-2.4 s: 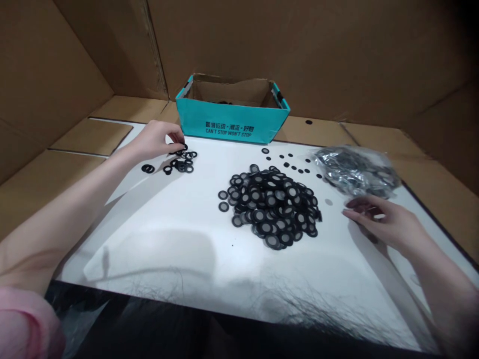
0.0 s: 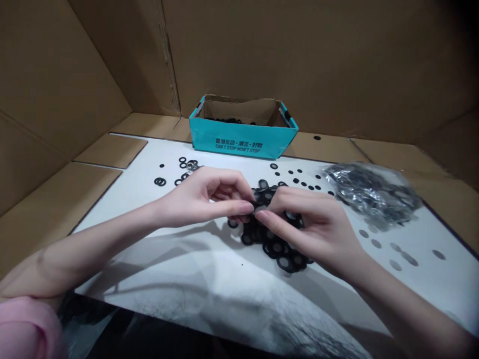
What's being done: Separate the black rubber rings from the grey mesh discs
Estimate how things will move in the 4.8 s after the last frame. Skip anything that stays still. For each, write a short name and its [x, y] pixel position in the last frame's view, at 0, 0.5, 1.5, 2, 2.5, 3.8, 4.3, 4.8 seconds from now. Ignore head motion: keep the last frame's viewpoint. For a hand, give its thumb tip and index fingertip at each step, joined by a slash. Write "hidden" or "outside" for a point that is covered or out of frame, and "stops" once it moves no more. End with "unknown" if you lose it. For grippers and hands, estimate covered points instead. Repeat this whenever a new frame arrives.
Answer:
black rubber ring: [253, 209] [261, 213] [261, 220] [263, 224] [264, 226] [262, 221] [257, 221] [260, 216]
grey mesh disc: [260, 209] [263, 213] [261, 221] [263, 225] [264, 227] [264, 223] [257, 222] [261, 217]
left hand: [256, 212]/[248, 210] [263, 218]/[257, 216] [264, 216]/[254, 221] [265, 221]/[254, 227] [266, 224]/[253, 230] [267, 229]/[255, 230] [258, 230]/[249, 232] [260, 220]/[256, 226]
right hand: [258, 212]/[271, 231] [257, 216]/[266, 233] [253, 225]/[259, 238] [258, 232]/[270, 244] [257, 236]/[271, 247] [265, 228]/[269, 244] [261, 227]/[265, 243] [259, 223]/[265, 240]

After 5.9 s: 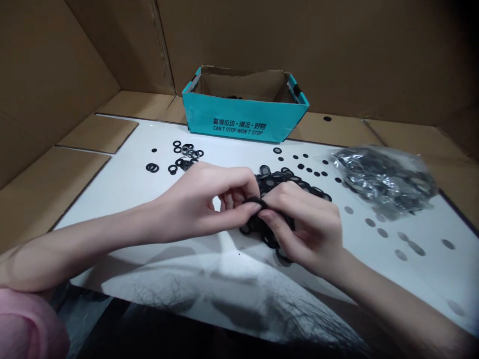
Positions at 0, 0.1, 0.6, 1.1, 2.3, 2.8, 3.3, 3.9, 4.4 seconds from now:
black rubber ring: [256, 201] [258, 201] [266, 213] [247, 207] hidden hidden hidden hidden hidden
grey mesh disc: [257, 202] [258, 202] [267, 213] hidden hidden hidden hidden hidden hidden
left hand: [253, 207]/[251, 211] [258, 208]/[254, 210] [264, 223]/[267, 217] [256, 211]/[256, 206] [193, 150]/[190, 149] [189, 146]/[187, 146] [186, 143]/[187, 143] stops
right hand: [260, 209]/[261, 224] [263, 204]/[262, 222] [268, 209]/[264, 235] [244, 209]/[246, 213] [401, 223]/[407, 224] [362, 219]/[368, 218] [413, 227]/[418, 228] [402, 242]/[412, 243] [401, 242]/[406, 237]

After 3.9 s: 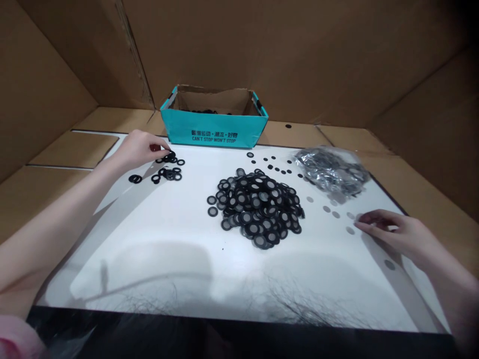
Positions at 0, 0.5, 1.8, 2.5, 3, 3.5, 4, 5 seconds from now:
bunch of grey mesh discs: hidden hidden hidden hidden [345, 204] [362, 212] [369, 218] [366, 220]
right hand: [353, 221]/[361, 222] [352, 221]/[356, 218] [345, 209]/[340, 200] [327, 192]/[327, 178] [344, 217]/[333, 207] [321, 220]/[314, 199] [315, 218]/[307, 200] [348, 215]/[354, 214]

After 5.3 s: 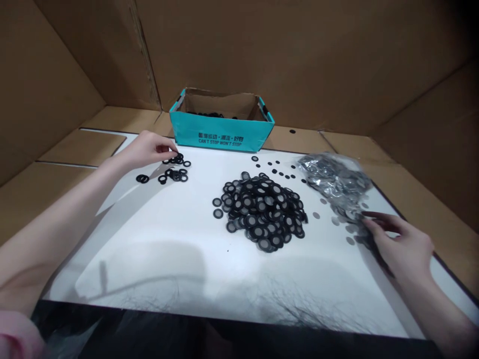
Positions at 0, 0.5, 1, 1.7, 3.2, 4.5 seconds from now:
black rubber ring: [179, 157] [179, 155] [185, 154] [235, 191] [245, 184] [242, 178]
grey mesh disc: hidden hidden [383, 215] [243, 196] [244, 185] [243, 179]
left hand: [176, 155]/[175, 156] [178, 153]/[176, 154] [184, 153]/[182, 156] [232, 194]/[230, 197] [247, 190]/[235, 194] [247, 185]/[237, 187]
right hand: [362, 223]/[364, 216] [382, 214]/[384, 217] [386, 213]/[388, 212] [247, 190]/[252, 175] [247, 188]/[246, 199] [249, 178]/[249, 189]

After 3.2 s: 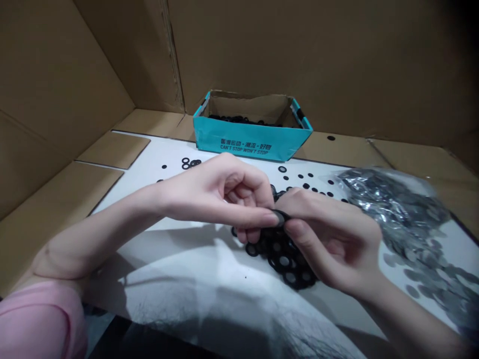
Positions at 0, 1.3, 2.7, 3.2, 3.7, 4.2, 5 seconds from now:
black rubber ring: [278, 217] [274, 206] [269, 200] [270, 204] [280, 206] [276, 207] [267, 201]
grey mesh disc: [278, 218] [275, 208] [270, 202] [270, 205] [281, 206] [277, 207] [268, 201]
left hand: [282, 228]/[265, 229] [280, 217]/[267, 218] [272, 211]/[262, 212] [276, 216]/[264, 216] [289, 225]/[279, 207] [282, 222]/[275, 208] [273, 212]/[269, 202]
right hand: [281, 222]/[279, 237] [283, 207]/[283, 222] [275, 201]/[279, 218] [279, 207]/[278, 223] [286, 199]/[284, 222] [274, 204]/[272, 215] [261, 210]/[263, 217]

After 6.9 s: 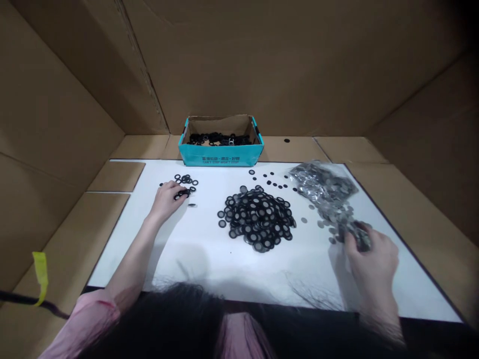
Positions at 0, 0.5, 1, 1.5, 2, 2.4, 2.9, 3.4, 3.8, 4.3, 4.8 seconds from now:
black rubber ring: hidden [181, 185] [181, 188] [185, 185] [232, 190] [234, 180] [232, 187] [234, 180] [231, 182] [226, 189] [235, 179]
grey mesh disc: hidden hidden hidden [333, 213] [234, 195] [235, 179] [233, 188] [235, 180] [232, 182] [226, 188] [235, 179]
left hand: [186, 194]/[184, 186] [183, 191]/[180, 185] [182, 189]/[179, 184] [187, 187]/[184, 189] [233, 193]/[227, 195] [236, 186]/[232, 185] [235, 194]/[227, 192] [239, 187]/[232, 186] [234, 188]/[229, 189] [228, 196]/[221, 195] [238, 182]/[231, 184]
right hand: [344, 233]/[350, 223] [340, 232]/[345, 234] unknown

